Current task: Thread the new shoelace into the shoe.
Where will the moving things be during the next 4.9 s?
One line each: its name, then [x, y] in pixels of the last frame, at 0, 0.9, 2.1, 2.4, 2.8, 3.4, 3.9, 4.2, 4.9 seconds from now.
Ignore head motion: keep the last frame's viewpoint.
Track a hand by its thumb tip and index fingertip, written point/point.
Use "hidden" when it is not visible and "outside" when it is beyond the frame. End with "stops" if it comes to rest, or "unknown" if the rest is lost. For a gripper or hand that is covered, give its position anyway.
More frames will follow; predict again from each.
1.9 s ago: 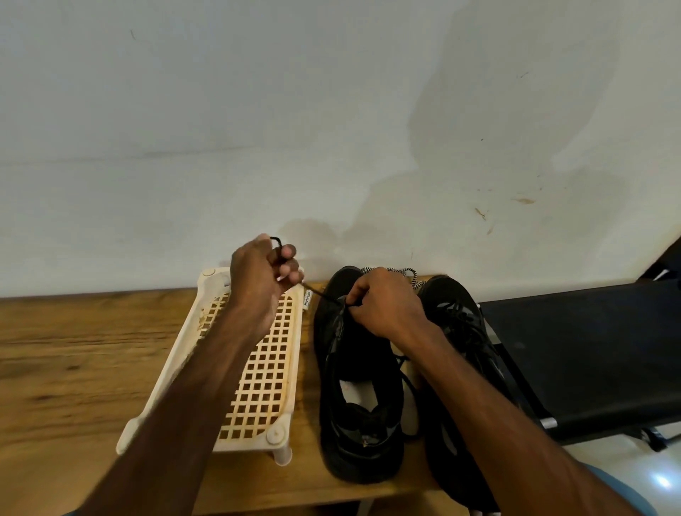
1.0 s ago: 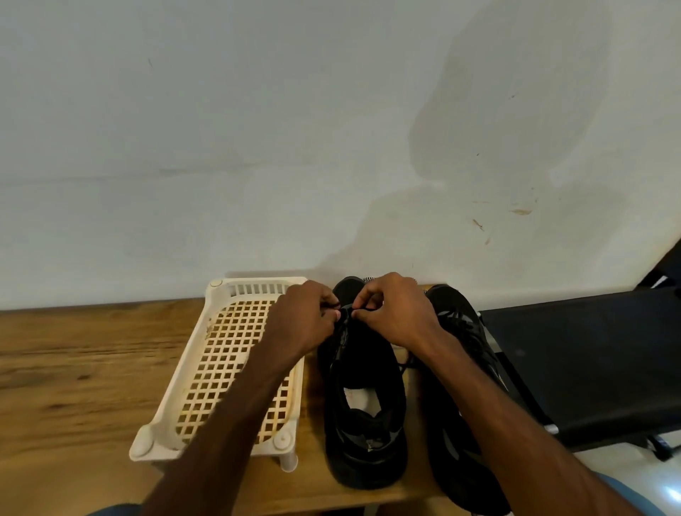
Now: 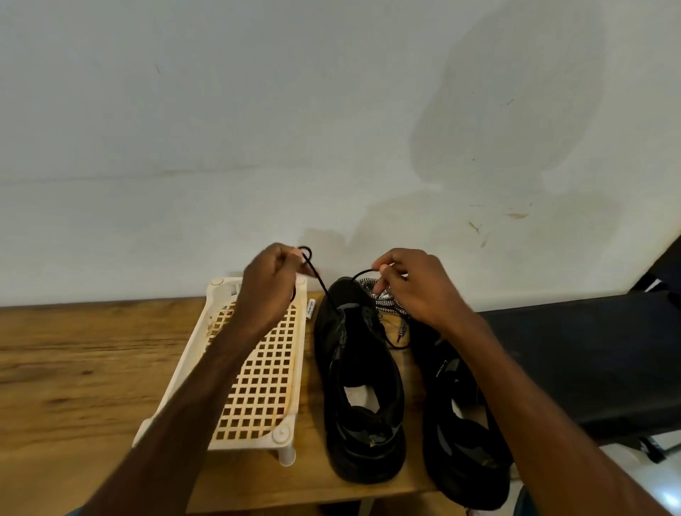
black shoelace: [319, 279] [362, 258] [310, 274] [308, 321] [308, 350] [293, 342] stops
left hand: [294, 250]/[304, 261] [346, 262]/[347, 256] [258, 205]/[262, 206] [336, 250]/[342, 260] [355, 303]/[351, 303] [361, 312]/[361, 312] [360, 317]/[362, 314] [359, 317]/[365, 315] [362, 310]/[362, 308]
right hand: [386, 265]/[376, 269] [379, 259]/[378, 270] [338, 295]/[323, 313] [397, 291]/[395, 293] [358, 316]/[370, 308] [379, 309]/[369, 312] [376, 308]/[370, 312] [367, 313]/[368, 309] [377, 323]/[376, 305]

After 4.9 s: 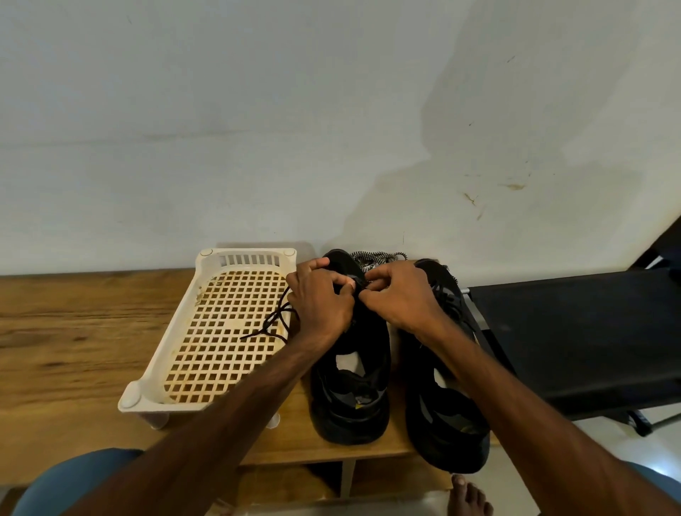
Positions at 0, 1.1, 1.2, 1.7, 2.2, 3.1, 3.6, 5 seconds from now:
black shoelace: [279, 312] [369, 265] [375, 273] [314, 261] [336, 252] [365, 255] [375, 239] [389, 171]
left hand: [349, 282]/[350, 280] [349, 286]/[347, 282] [340, 272]/[341, 268] [287, 235]/[290, 236] [329, 220]/[330, 215] [346, 279]/[344, 260] [337, 279]/[318, 264] outside/[370, 32]
right hand: [363, 294]/[363, 276] [406, 215]/[402, 215] [410, 217]/[402, 218] [375, 226]/[365, 235] [365, 279]/[367, 285] [375, 238]/[373, 252] [403, 223]/[390, 227] outside/[397, 35]

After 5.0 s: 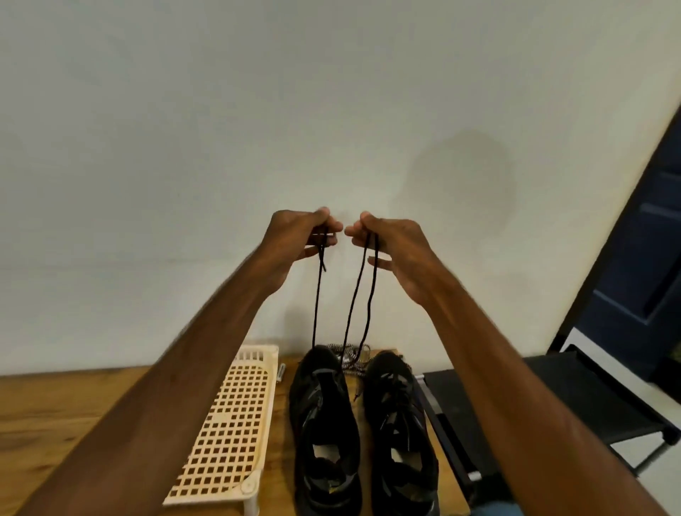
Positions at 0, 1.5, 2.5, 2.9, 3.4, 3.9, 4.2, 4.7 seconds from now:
black shoelace: [350, 303] [357, 156] [392, 308] [353, 382] [354, 398] [352, 394] [349, 369] [324, 373]
left hand: [325, 211]/[337, 226] outside [335, 348]/[327, 340] [306, 376]/[308, 371] [305, 373]/[310, 376] [297, 367]/[292, 362] [330, 383]/[315, 380] [317, 374]/[315, 376]
right hand: [364, 214]/[352, 230] outside [348, 214]/[341, 219] [339, 346]/[335, 352] [337, 356]/[335, 367] [341, 354]/[339, 360] [348, 356]/[340, 353] [328, 372]/[327, 372]

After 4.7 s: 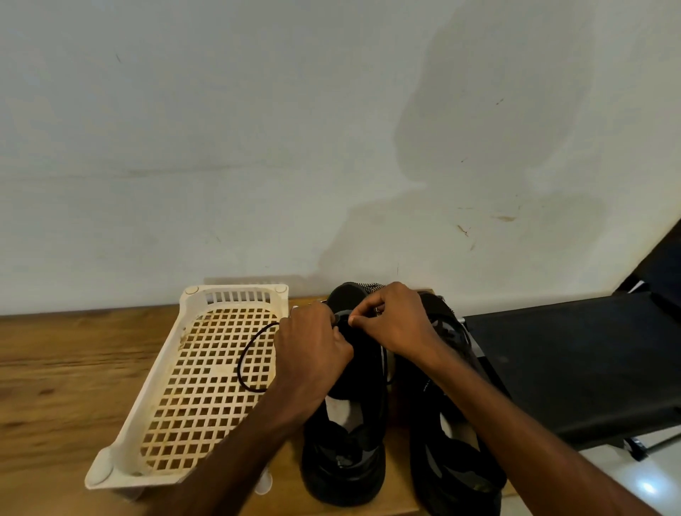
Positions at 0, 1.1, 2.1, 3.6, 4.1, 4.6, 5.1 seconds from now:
black shoelace: [347, 319] [343, 325] [299, 298] [298, 366] [321, 282] [345, 272] [367, 272]
black sneaker: [344, 397] [359, 396] [354, 395] stops
left hand: [339, 321]/[335, 323] [332, 317]/[338, 324] [260, 252]/[271, 253] [323, 311]/[320, 323] [313, 262]/[316, 248] [320, 268]/[329, 295] [335, 305]/[346, 300]
right hand: [352, 318]/[351, 318] [359, 336]/[348, 326] [357, 333]/[356, 332] [370, 327]/[379, 338] [327, 293]/[312, 309] [385, 272]/[359, 268] [405, 267]/[389, 267]

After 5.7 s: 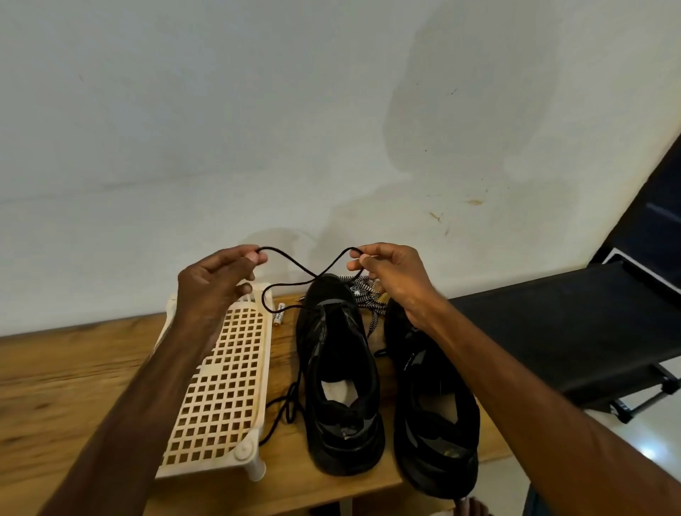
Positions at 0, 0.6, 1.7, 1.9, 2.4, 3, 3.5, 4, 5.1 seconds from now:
black shoelace: [317, 277] [285, 287] [338, 303] [341, 307] [340, 306] [340, 310] [340, 312] [338, 311] [351, 282]
left hand: [254, 260]/[255, 250] [268, 251]/[264, 247] [331, 295]/[330, 294] [333, 309]/[330, 291] [333, 308]/[342, 297] [332, 314]/[343, 312] [334, 316]/[331, 294] [336, 311]/[322, 294] [334, 315]/[325, 305]
right hand: [365, 260]/[355, 254] [342, 304]/[346, 298] [345, 312]/[342, 310] [344, 309]/[342, 308] [345, 309]/[341, 309] [346, 309]/[341, 309] [345, 312]/[342, 310] [341, 307]/[341, 311] [378, 245]/[369, 258]

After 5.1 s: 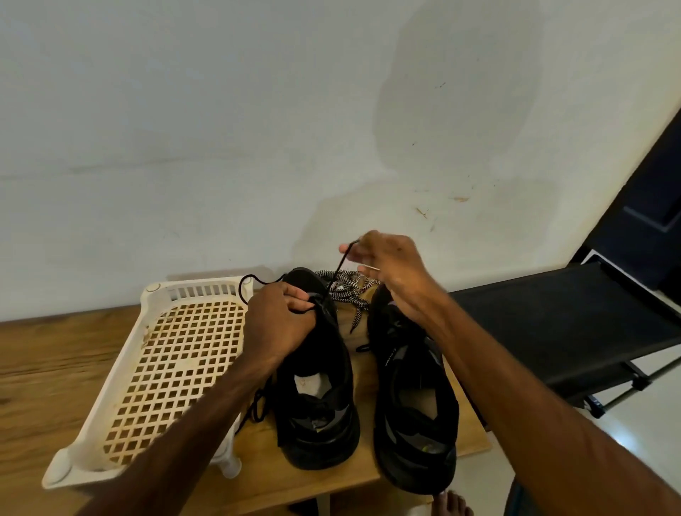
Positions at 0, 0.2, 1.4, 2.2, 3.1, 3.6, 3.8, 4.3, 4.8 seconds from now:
black shoelace: [334, 277] [345, 289] [330, 277] [341, 273] [343, 269] [328, 292] [316, 285] [346, 319] [345, 316]
left hand: [316, 310]/[308, 299] [288, 282]/[287, 273] [300, 280]/[304, 276] [309, 307]/[306, 286] [319, 270]/[329, 268] [299, 267]/[301, 286] [315, 265]/[319, 294] [313, 338]/[300, 313] [298, 313]/[294, 320]
right hand: [362, 239]/[352, 252] [375, 232]/[371, 239] [340, 260]/[335, 271] [360, 246]/[357, 244] [357, 251]/[354, 264] [341, 268]/[362, 283] [313, 302]/[310, 291] [346, 290]/[339, 289] [338, 296]/[333, 293]

